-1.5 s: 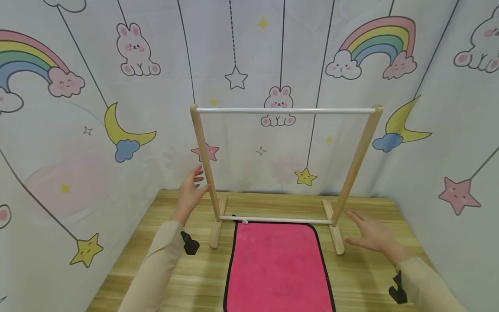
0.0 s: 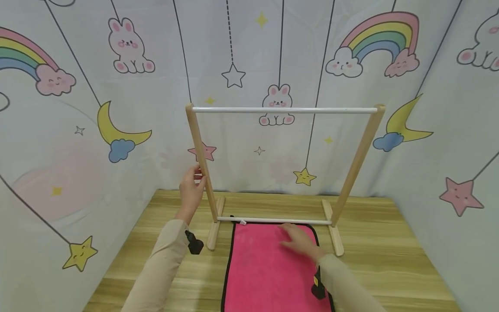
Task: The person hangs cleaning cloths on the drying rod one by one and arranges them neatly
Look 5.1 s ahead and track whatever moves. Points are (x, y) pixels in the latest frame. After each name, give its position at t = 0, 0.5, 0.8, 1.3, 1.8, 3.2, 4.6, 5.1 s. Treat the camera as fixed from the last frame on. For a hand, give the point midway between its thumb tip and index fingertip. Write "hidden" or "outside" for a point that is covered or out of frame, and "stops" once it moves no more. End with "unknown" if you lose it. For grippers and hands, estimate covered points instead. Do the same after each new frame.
pink cleaning cloth with black trim: (275, 269) (276, 269) (275, 271) (274, 271) (274, 270) (277, 261) (293, 182) (294, 157)
right hand: (275, 232) (268, 233) (266, 239) (265, 245) (266, 241) (270, 222) (279, 150) (281, 120)

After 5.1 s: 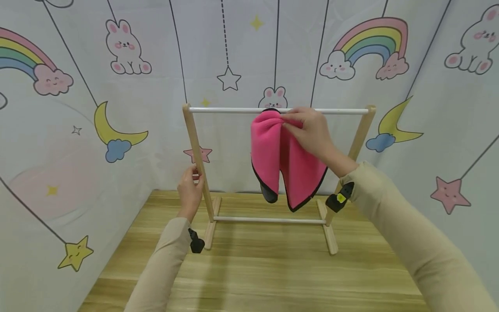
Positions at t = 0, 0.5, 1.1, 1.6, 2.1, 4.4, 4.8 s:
pink cleaning cloth with black trim: (288, 156) (287, 130) (283, 138) (283, 139) (282, 139) (282, 137) (281, 135)
left hand: (198, 171) (199, 171) (199, 171) (200, 162) (258, 157) (222, 106) (221, 113)
right hand: (276, 120) (280, 87) (276, 106) (275, 109) (275, 111) unknown

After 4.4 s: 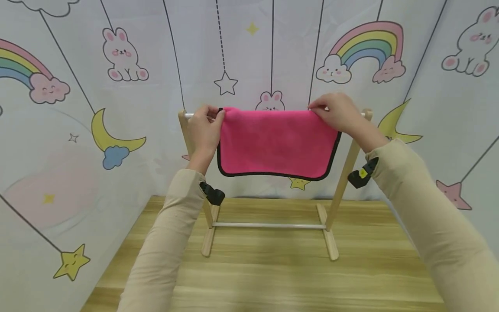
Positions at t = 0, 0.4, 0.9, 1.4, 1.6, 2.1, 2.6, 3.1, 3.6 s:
left hand: (217, 111) (216, 118) (218, 146) (220, 152) (221, 145) (215, 136) (217, 143) stops

